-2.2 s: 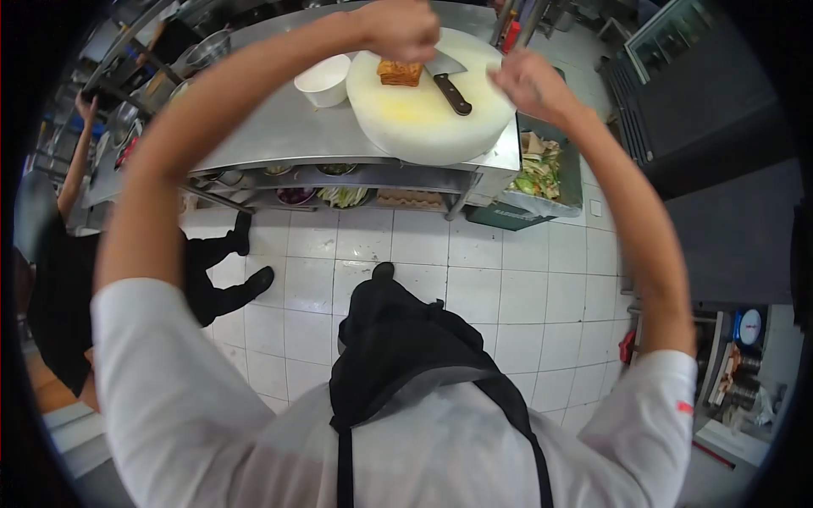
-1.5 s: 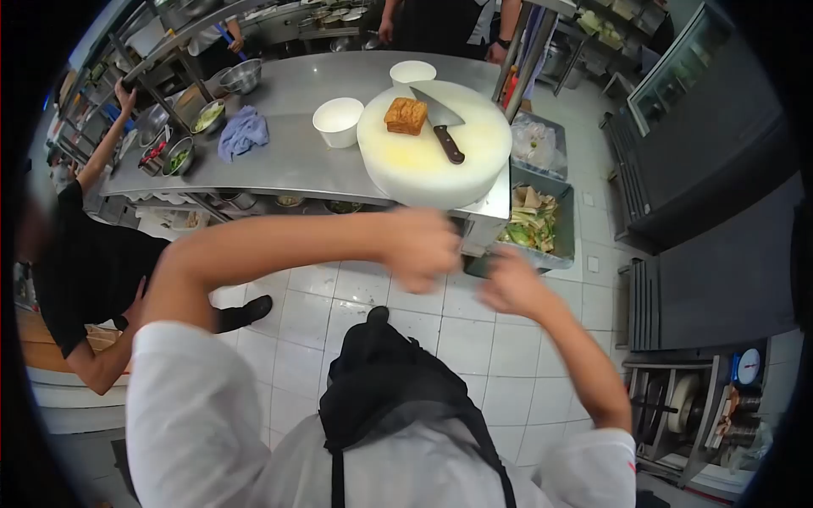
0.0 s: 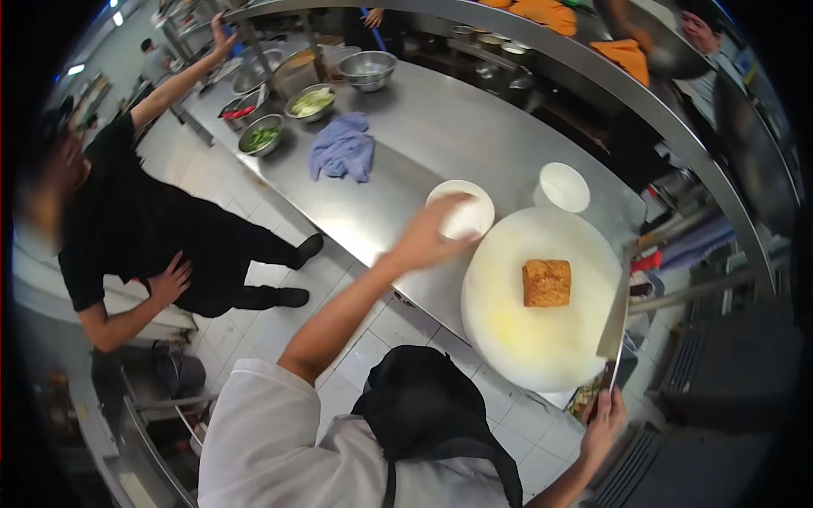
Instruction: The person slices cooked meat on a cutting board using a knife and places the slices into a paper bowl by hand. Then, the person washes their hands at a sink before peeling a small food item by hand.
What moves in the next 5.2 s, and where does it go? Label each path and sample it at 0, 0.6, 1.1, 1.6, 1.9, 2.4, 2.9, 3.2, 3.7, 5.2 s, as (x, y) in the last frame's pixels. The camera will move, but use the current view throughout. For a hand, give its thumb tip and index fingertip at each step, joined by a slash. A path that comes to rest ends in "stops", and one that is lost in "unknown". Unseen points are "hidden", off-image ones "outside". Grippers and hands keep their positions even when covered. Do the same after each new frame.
large kitchen knife with dark handle: (616, 333) (594, 315) (600, 306) (597, 305) (601, 299) (601, 290) (598, 277) (597, 267) (584, 260) (574, 302)
crumpled blue cloth: (346, 155) (365, 191) (426, 214) (430, 224) stops
left hand: (470, 235)/(465, 195) (372, 196)/(367, 183) (429, 231)/(419, 200) (520, 274)/(531, 248) (542, 286)/(548, 263) (535, 281)/(543, 259) (544, 285)/(552, 266) (544, 285)/(550, 265) (543, 286)/(546, 268) (530, 305)/(544, 287)
right hand: (605, 385)/(598, 381) (584, 380)/(580, 375) (588, 374)/(580, 369) (589, 376)/(613, 348) (602, 350)/(615, 314) (583, 354)/(595, 301) (604, 348)/(607, 299) (606, 336)/(606, 294) (593, 322)/(596, 287) (551, 376)/(576, 328)

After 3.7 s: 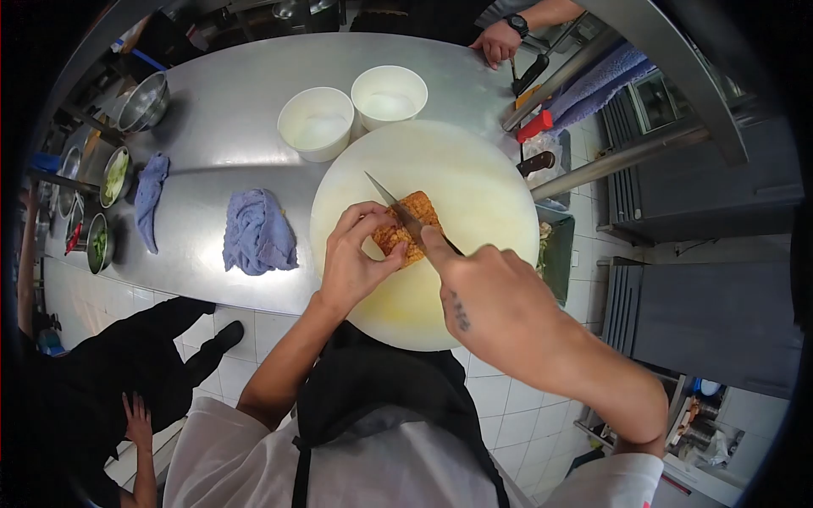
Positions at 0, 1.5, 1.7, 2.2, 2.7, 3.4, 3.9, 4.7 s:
large kitchen knife with dark handle: (412, 225) (433, 265) (430, 261) (433, 258) (429, 259) (454, 307) (439, 292) (420, 252)
block of roast pork belly: (405, 227) (421, 237) (421, 239) (422, 243) (422, 243) (422, 243) (426, 243) (430, 240)
left hand: (400, 244)/(392, 222) (398, 271)/(401, 245) (397, 270)/(401, 245) (330, 248)/(321, 212) (268, 239)/(259, 216) (388, 254)/(390, 233) (395, 253)/(397, 232) (398, 254)/(398, 234)
right hand: (469, 296)/(457, 236) (457, 355)/(461, 288) (446, 348)/(452, 283) (450, 319)/(453, 269) (449, 331)/(450, 282) (496, 387)/(491, 332) (477, 368)/(471, 312) (453, 336)/(445, 282)

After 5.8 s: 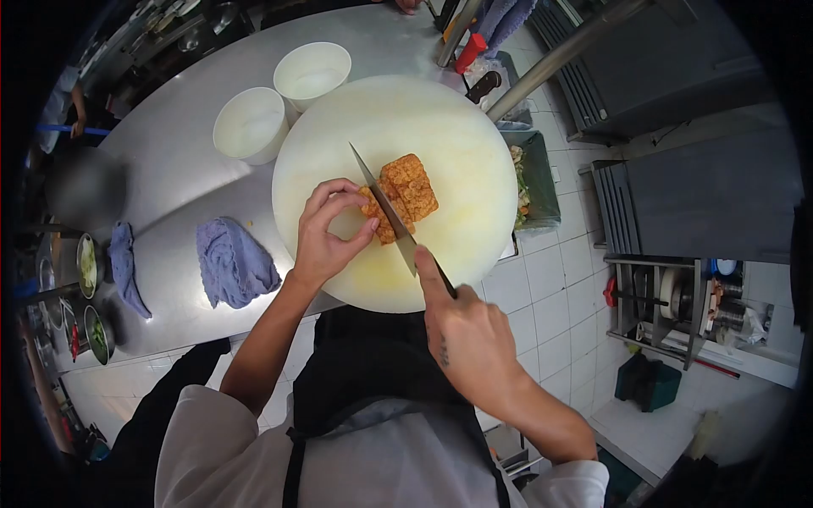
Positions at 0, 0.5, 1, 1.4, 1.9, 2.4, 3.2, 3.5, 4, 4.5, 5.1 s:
large kitchen knife with dark handle: (399, 229) (387, 211) (452, 229) (494, 234) (489, 216) (464, 199) (447, 196) (442, 206) (444, 214) (439, 230) (433, 205)
crumpled blue cloth: (235, 262) (235, 262) (236, 258) (229, 265) (229, 265) (229, 265) (229, 265) (227, 264) (233, 276) (228, 279) (237, 277)
left hand: (370, 219)/(365, 198) (371, 220)/(363, 199) (231, 272)/(219, 255) (251, 234)/(254, 221) (405, 188)/(399, 167) (403, 193)/(398, 171) (196, 331)/(174, 317) (244, 271)/(233, 254) (252, 281)/(236, 258) (246, 282)/(243, 266) (235, 136)/(237, 131)
right hand: (438, 314)/(426, 241) (427, 290)/(415, 222) (518, 322)/(510, 260) (551, 303)/(544, 249) (537, 257)/(516, 219) (512, 241)/(492, 199) (522, 237)/(492, 203) (519, 230)/(487, 192) (512, 241)/(485, 203) (508, 254)/(489, 220) (514, 249)/(486, 209)

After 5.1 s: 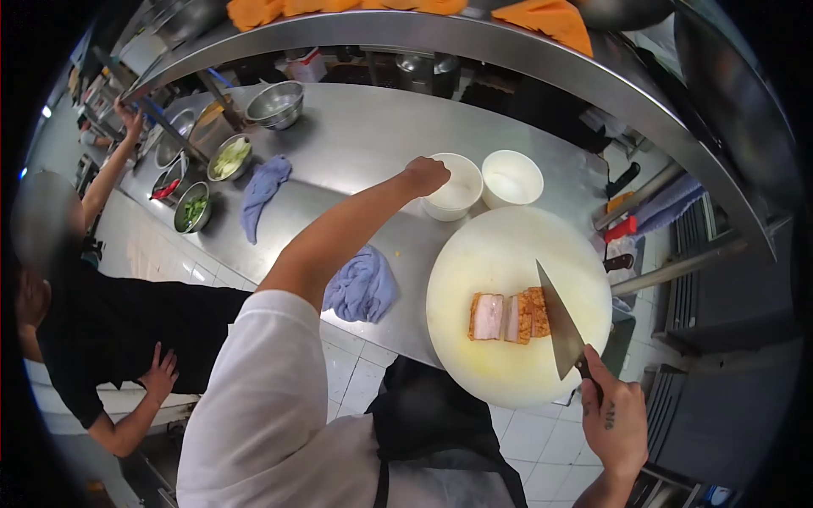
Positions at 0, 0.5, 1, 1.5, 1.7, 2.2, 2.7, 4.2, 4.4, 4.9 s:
large kitchen knife with dark handle: (563, 333) (565, 328) (565, 329) (571, 332) (576, 332) (571, 306) (570, 321) (566, 338) (560, 332) (551, 336)
left hand: (433, 184)/(436, 181) (428, 182)/(435, 177) (361, 194)/(352, 173) (538, 312)/(541, 294) (536, 315)/(539, 295) (534, 316)/(539, 295) (532, 316)/(537, 299) (537, 329)/(546, 310) stops
right hand: (593, 384)/(590, 352) (590, 384)/(590, 348) (591, 384)/(591, 350) (593, 382)/(592, 349) (601, 376)/(597, 344) (596, 346)/(589, 319) (594, 356)/(590, 327) (574, 402)/(584, 359) (561, 400)/(576, 352) (553, 400)/(568, 349)

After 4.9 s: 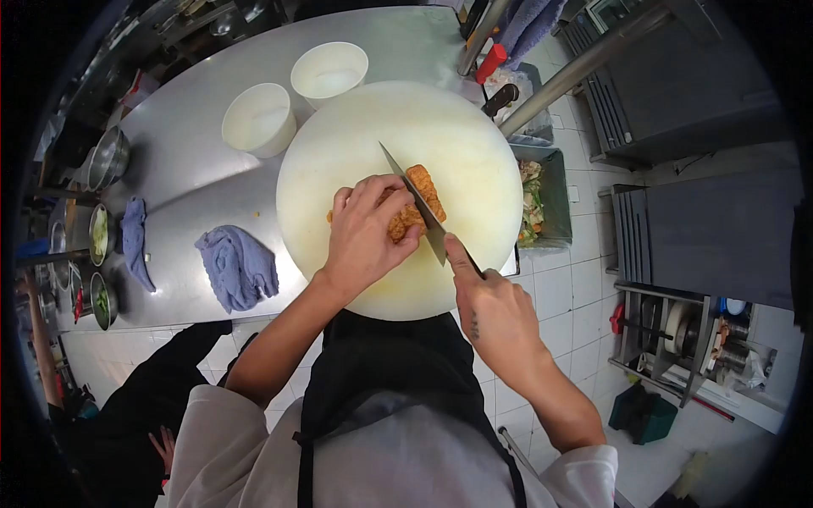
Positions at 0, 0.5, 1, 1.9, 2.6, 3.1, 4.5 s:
large kitchen knife with dark handle: (429, 222) (512, 209) (487, 252) (427, 246) (312, 245) (303, 238) (295, 248)
slice of roast pork belly: (351, 232) (351, 232) (353, 232) (330, 220) (322, 214) stops
left hand: (411, 228)/(411, 200) (249, 269)/(233, 247) (359, 264)/(327, 198) (320, 247)/(311, 192) (312, 235)/(309, 204) (315, 231)/(310, 205) (308, 236)/(304, 217)
right hand: (473, 296)/(458, 229) (571, 302)/(572, 250) (527, 341)/(540, 295) (474, 349)/(480, 307) (356, 310)/(343, 264) (340, 308)/(332, 257) (332, 326)/(318, 270)

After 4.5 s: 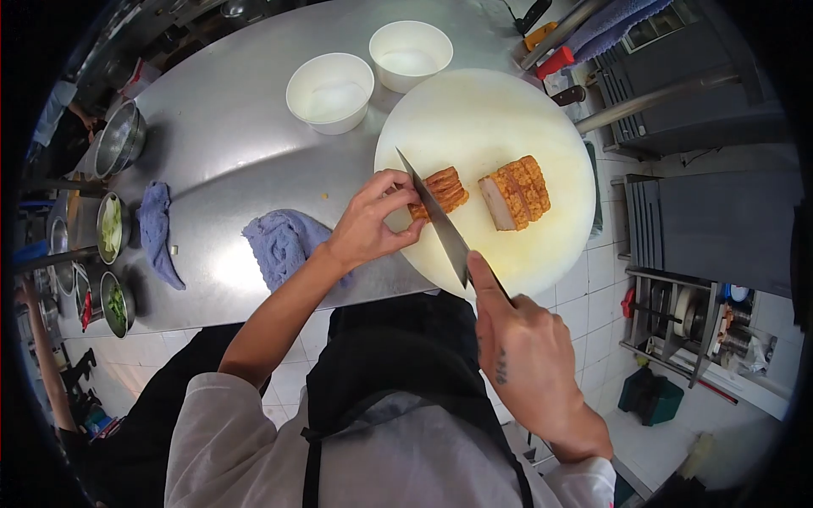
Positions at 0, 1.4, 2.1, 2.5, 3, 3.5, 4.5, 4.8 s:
large kitchen knife with dark handle: (446, 231) (484, 216) (463, 197) (483, 201) (614, 239) (607, 237) (657, 230) (635, 231)
block of roast pork belly: (514, 193) (514, 193) (514, 193) (514, 193) (514, 193) (528, 194) (530, 184) (528, 185)
left hand: (418, 220)/(418, 199) (448, 208)/(444, 187) (445, 204)/(442, 187) (412, 212)/(402, 186) (318, 241)/(296, 202) (536, 229)/(534, 166) (541, 218)/(534, 143) (497, 246)/(491, 186)
right hand: (490, 312)/(478, 255) (534, 280)/(523, 236) (508, 276)/(499, 216) (531, 277)/(529, 224) (632, 320)/(643, 285) (642, 292)/(640, 263) (671, 283)/(672, 259) (654, 287)/(655, 259)

